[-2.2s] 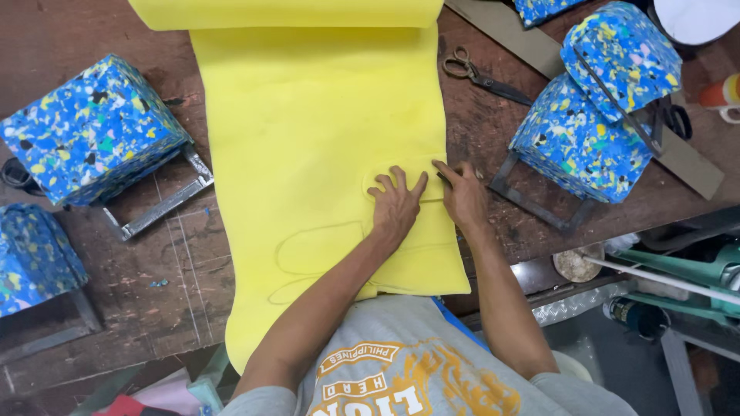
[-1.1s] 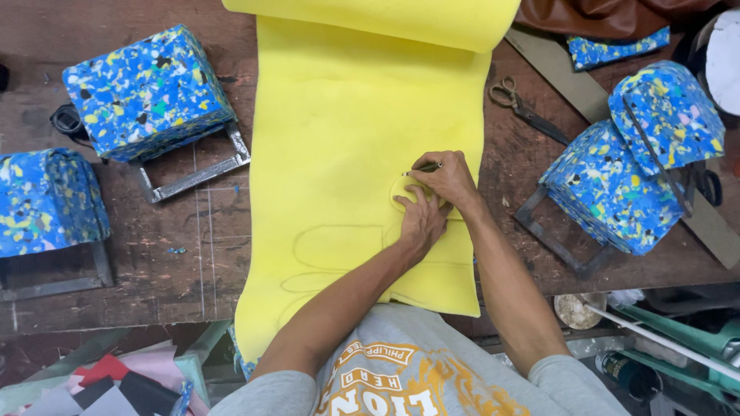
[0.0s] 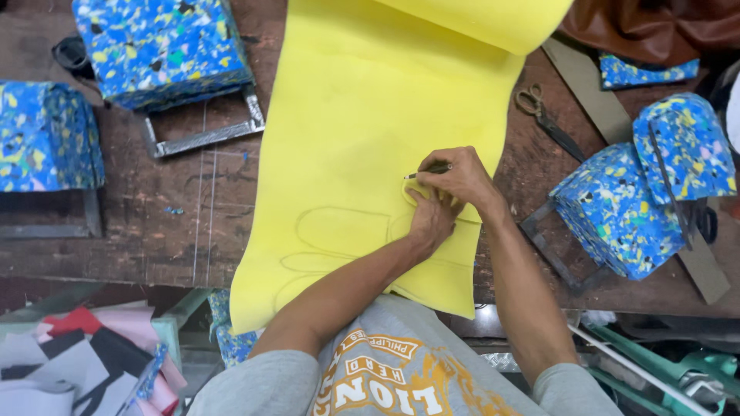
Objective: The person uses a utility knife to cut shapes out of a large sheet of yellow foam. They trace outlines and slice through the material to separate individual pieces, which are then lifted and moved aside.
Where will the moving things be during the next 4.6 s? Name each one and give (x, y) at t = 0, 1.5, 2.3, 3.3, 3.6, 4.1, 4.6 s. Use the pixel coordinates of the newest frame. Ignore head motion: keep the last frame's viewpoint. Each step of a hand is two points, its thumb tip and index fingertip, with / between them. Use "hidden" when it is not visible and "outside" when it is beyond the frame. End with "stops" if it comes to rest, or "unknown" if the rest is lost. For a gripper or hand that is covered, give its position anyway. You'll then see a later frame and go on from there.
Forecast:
yellow foam template with rounded end: (443, 201) (445, 192) (456, 194) (457, 195) (456, 194) (454, 193) (450, 193)
black pencil: (425, 172) (448, 157) (425, 212) (424, 211) (432, 217) (439, 217) (458, 226)
left hand: (450, 225)/(459, 196) (453, 217)/(463, 189) (440, 185)/(463, 191) (441, 190)/(463, 194) (430, 195)/(461, 194) (430, 201)/(458, 189) (442, 209)/(456, 191)
right hand: (424, 179)/(424, 171) (439, 162)/(440, 152) (417, 210)/(423, 205) (414, 208)/(420, 203) (425, 216)/(431, 213) (433, 217)/(438, 213) (453, 226)/(458, 224)

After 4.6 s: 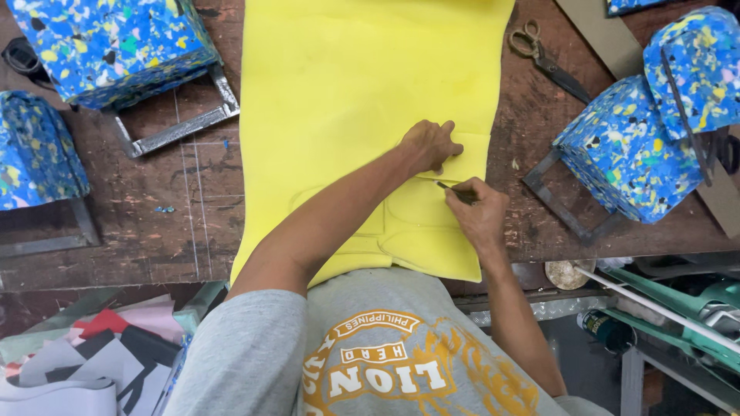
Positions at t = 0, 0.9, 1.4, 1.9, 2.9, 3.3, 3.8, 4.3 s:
yellow foam template with rounded end: (446, 155) (446, 159) (443, 158) (444, 159) (418, 101) (330, 149) (333, 150) (339, 152)
black pencil: (456, 191) (483, 190) (449, 189) (500, 193) (530, 195) (484, 167) (394, 147) (397, 148)
left hand: (439, 174)/(453, 152) (437, 174)/(457, 152) (447, 174)/(452, 152) (449, 173)/(459, 153) (402, 122)/(393, 96) (315, 155)/(307, 124) (299, 147)/(281, 134) (296, 148)/(286, 138)
right hand: (450, 191)/(455, 188) (478, 189)/(484, 189) (444, 189)/(449, 185) (489, 188)/(496, 189) (535, 188)/(532, 194) (467, 171)/(466, 169) (377, 158)/(387, 160) (381, 157)/(390, 160)

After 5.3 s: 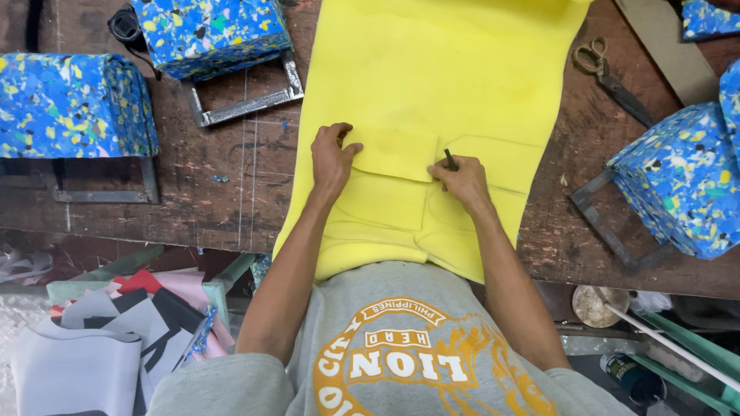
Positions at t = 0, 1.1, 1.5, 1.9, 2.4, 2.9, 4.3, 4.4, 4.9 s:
black pencil: (451, 161) (447, 165) (463, 142) (410, 116) (379, 115) (405, 121) (450, 127) (436, 126) (458, 132)
left hand: (360, 146)/(349, 128) (393, 165)/(382, 138) (401, 163)/(399, 133) (403, 166)/(399, 136) (403, 168)/(397, 139) (404, 168)/(401, 134) (402, 170)/(414, 137) stops
right hand: (430, 171)/(436, 175) (428, 171)/(435, 175) (449, 127)/(438, 142) (400, 85)/(399, 107) (372, 118)/(373, 112) (397, 125)/(402, 119) (440, 133)/(443, 126) (434, 132)/(437, 126) (452, 135)/(455, 130)

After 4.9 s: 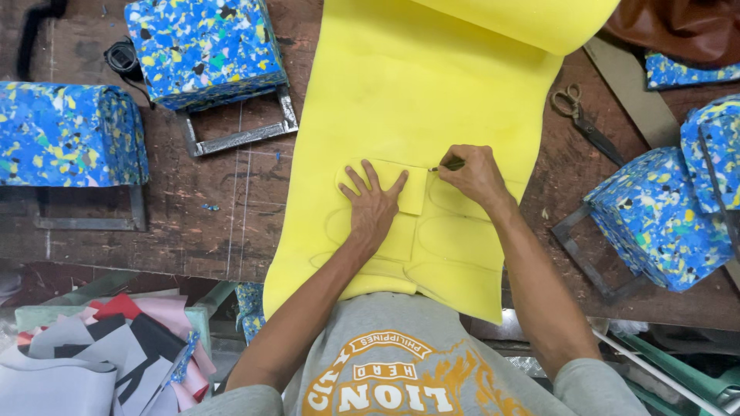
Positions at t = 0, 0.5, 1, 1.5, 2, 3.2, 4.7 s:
yellow foam template with rounded end: (383, 187) (382, 188) (380, 190) (380, 189) (378, 184) (386, 184) (396, 172)
black pencil: (446, 165) (445, 173) (443, 192) (438, 212) (415, 216) (394, 213) (341, 201)
left hand: (391, 198)/(402, 169) (389, 200)/(401, 170) (389, 201)/(401, 171) (389, 198)/(400, 169) (390, 195)/(397, 163) (381, 200)/(403, 167) (406, 160)/(405, 154)
right hand: (441, 168)/(443, 163) (438, 177)/(440, 174) (435, 199)/(437, 194) (431, 215)/(434, 210) (408, 219)/(411, 213) (384, 217)/(388, 209) (343, 198)/(339, 198)

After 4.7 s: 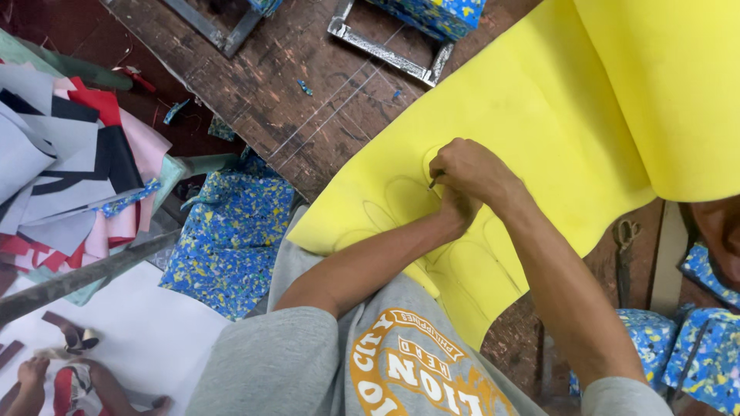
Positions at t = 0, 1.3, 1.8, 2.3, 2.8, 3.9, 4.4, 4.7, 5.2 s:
yellow foam template with rounded end: (458, 191) (458, 189) (454, 191) (451, 192) (450, 192) (454, 197) (456, 203) (463, 142) (370, 173)
black pencil: (436, 180) (434, 182) (438, 151) (449, 149) (468, 150) (482, 166) (525, 204) (552, 299) (510, 313)
large partly rolled yellow foam sheet: (515, 156) (515, 156) (515, 156) (515, 156) (515, 156) (515, 156) (515, 156) (515, 156) (513, 191)
left hand: (476, 187)/(477, 182) (473, 200)/(483, 183) (456, 209)/(470, 190) (455, 226)/(474, 190) (456, 198)/(461, 177) (448, 198)/(452, 178) (442, 188)/(460, 162) (435, 147)/(433, 129) (349, 168)/(350, 160)
right hand: (441, 179)/(436, 177) (446, 178)/(442, 178) (449, 159)/(446, 149) (457, 152)/(456, 148) (468, 153)/(472, 146) (486, 168)/(487, 164) (528, 208)/(531, 203) (549, 306)/(551, 302) (491, 309)/(507, 317)

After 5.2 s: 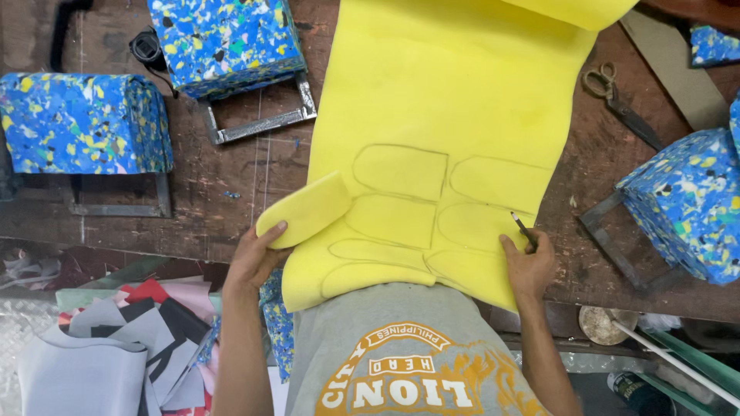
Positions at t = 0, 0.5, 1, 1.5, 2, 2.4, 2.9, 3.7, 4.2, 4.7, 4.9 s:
yellow foam template with rounded end: (305, 211) (311, 257) (282, 264) (251, 354) (343, 184) (460, 252) (452, 254) (454, 214) (474, 189) (477, 181) (477, 177)
black pencil: (524, 230) (536, 230) (538, 247) (498, 284) (547, 236) (536, 227) (552, 272) (525, 182) (544, 202) (538, 184) (531, 178)
large partly rolled yellow foam sheet: (439, 127) (429, 136) (428, 153) (409, 189) (423, 181) (424, 167) (437, 163) stops
left hand: (281, 224)/(285, 213) (283, 285)/(283, 269) (264, 295)/(267, 280) (217, 391)/(224, 364) (300, 201)/(297, 172) (430, 239)/(418, 220) (414, 251)/(410, 248) (424, 218)/(416, 206) (451, 179)/(439, 166) (452, 172)/(435, 158) (450, 170)/(434, 159)
right hand: (503, 238)/(526, 235) (501, 242)/(523, 237) (501, 257)/(520, 251) (485, 318)/(497, 302) (515, 241)/(528, 242) (509, 232)/(528, 228) (518, 261)/(521, 258) (519, 176)/(533, 174) (517, 194)/(520, 192) (523, 176)/(525, 177) (518, 178)/(520, 179)

